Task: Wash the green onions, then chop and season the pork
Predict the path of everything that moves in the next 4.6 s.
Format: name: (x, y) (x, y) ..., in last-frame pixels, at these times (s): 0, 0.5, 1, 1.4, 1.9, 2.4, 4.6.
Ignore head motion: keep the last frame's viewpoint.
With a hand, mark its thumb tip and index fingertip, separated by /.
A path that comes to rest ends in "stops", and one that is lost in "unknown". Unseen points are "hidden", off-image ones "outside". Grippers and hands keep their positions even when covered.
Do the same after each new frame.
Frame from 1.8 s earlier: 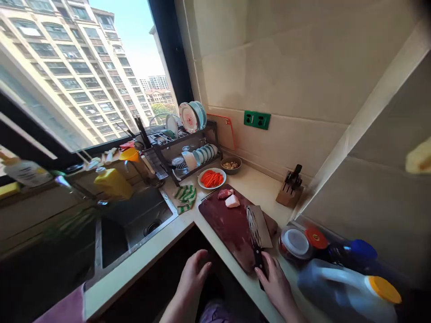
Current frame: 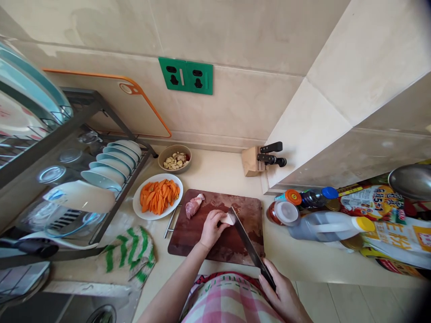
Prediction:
cleaver with black handle: (250, 243) (247, 242) (248, 242) (240, 229) (235, 223) (243, 227) (245, 227)
left hand: (229, 224)/(227, 217) (230, 222)/(227, 216) (229, 221)/(227, 216) (230, 221)/(227, 217) (229, 220)/(228, 216) (226, 220)/(223, 213) (229, 212)/(229, 214)
right hand: (261, 275)/(256, 259) (262, 273)/(256, 258) (261, 270)/(257, 257) (252, 254)/(249, 243) (245, 246)/(243, 238) (251, 247)/(248, 242) (259, 246)/(255, 238)

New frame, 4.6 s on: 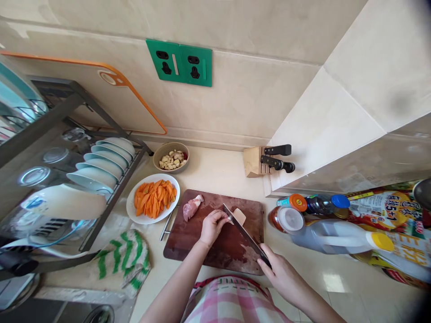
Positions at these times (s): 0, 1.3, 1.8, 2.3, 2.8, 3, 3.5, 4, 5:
cleaver with black handle: (246, 235) (238, 240) (238, 259) (254, 258) (263, 247) (260, 245) (256, 246) (246, 236) (242, 230)
white piece of pork fat: (229, 220) (238, 228) (231, 234) (223, 231) (233, 227) stops
left hand: (228, 218)/(228, 220) (214, 210)/(214, 208) (231, 235)/(230, 234) (223, 243)/(223, 229) (235, 236)/(235, 224) (236, 237)/(237, 227) (236, 230)/(237, 227) stops
right hand: (260, 258)/(256, 247) (263, 270)/(254, 250) (272, 283)/(253, 265) (278, 292)/(267, 274) (285, 278)/(277, 263) (283, 278)/(274, 262) (277, 276)/(269, 262) (266, 261)/(259, 251) (258, 253)/(253, 245)

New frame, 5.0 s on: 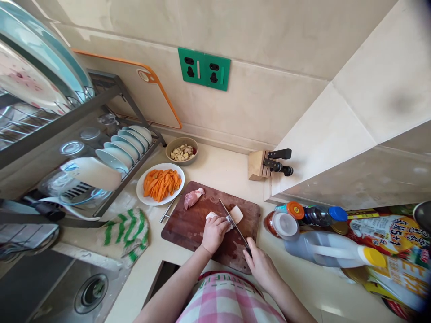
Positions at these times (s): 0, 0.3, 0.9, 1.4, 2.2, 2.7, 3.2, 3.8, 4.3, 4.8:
cleaver with black handle: (236, 227) (246, 242) (237, 234) (242, 244) (243, 244) (243, 242) (231, 231) (244, 243) (233, 230) (242, 243)
right hand: (247, 251)/(244, 244) (262, 277)/(257, 266) (251, 262)/(248, 251) (257, 273)/(252, 264) (258, 277)/(253, 269) (257, 272)/(253, 262) (246, 258)/(243, 252) (260, 274)/(256, 264) (245, 256)/(242, 248) (261, 278)/(256, 271)

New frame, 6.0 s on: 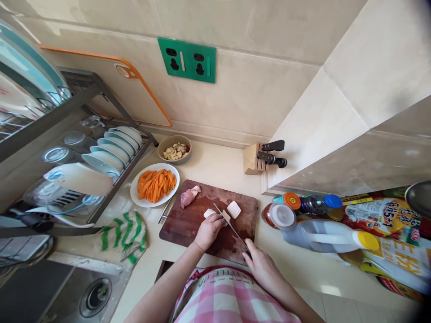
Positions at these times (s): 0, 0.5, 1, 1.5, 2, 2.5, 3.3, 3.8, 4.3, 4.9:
cleaver with black handle: (232, 229) (240, 237) (238, 236) (241, 238) (231, 227) (239, 239) (241, 240) (239, 239) (235, 234) (238, 244)
white piece of pork fat: (224, 218) (224, 221) (224, 222) (224, 222) (224, 220) (223, 222) (224, 223) (223, 224) (224, 223) (214, 215)
left hand: (225, 224)/(229, 223) (223, 225)/(226, 225) (224, 224)/(228, 224) (223, 225)/(227, 225) (223, 224)/(227, 225) (222, 225)/(226, 225) (222, 225)/(225, 225) (222, 224)/(225, 226) (223, 224)/(226, 226) (212, 217)/(216, 209)
right hand: (248, 255)/(244, 246) (259, 268)/(255, 261) (253, 264)/(249, 256) (259, 268)/(255, 260) (245, 254)/(241, 246) (259, 272)/(255, 265) (258, 271)/(256, 265) (255, 269)/(252, 264) (245, 258)/(243, 248) (256, 275)/(252, 268)

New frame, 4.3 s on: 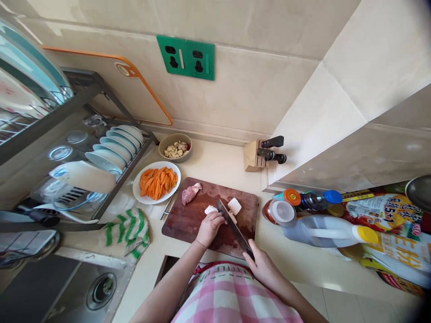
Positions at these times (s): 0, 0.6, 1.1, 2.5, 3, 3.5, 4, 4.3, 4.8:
cleaver with black handle: (235, 229) (239, 239) (244, 235) (242, 234) (244, 237) (231, 221) (241, 236) (231, 224) (240, 235)
white piece of pork fat: (224, 219) (214, 211) (223, 217) (227, 221) stops
left hand: (223, 220)/(226, 221) (212, 213)/(217, 205) (226, 222)/(223, 215) (227, 221)/(229, 220) stops
right hand: (246, 253)/(243, 243) (256, 268)/(252, 262) (258, 265)/(254, 255) (257, 260)/(254, 257) (262, 265)/(258, 260) (245, 246)/(243, 239) (260, 264)/(257, 259) (245, 247)/(243, 241) (258, 262)/(255, 258)

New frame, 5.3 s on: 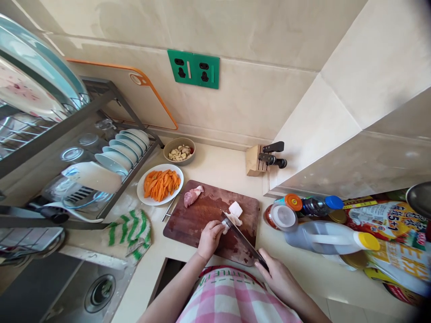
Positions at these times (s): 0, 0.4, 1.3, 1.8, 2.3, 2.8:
cleaver with black handle: (242, 237) (238, 235) (226, 224) (243, 240) (236, 234) (236, 236)
right hand: (258, 262)/(255, 254) (253, 259)/(250, 255) (241, 247)/(239, 244) (264, 269)/(260, 263) (249, 256)/(246, 247) (254, 259)/(250, 255)

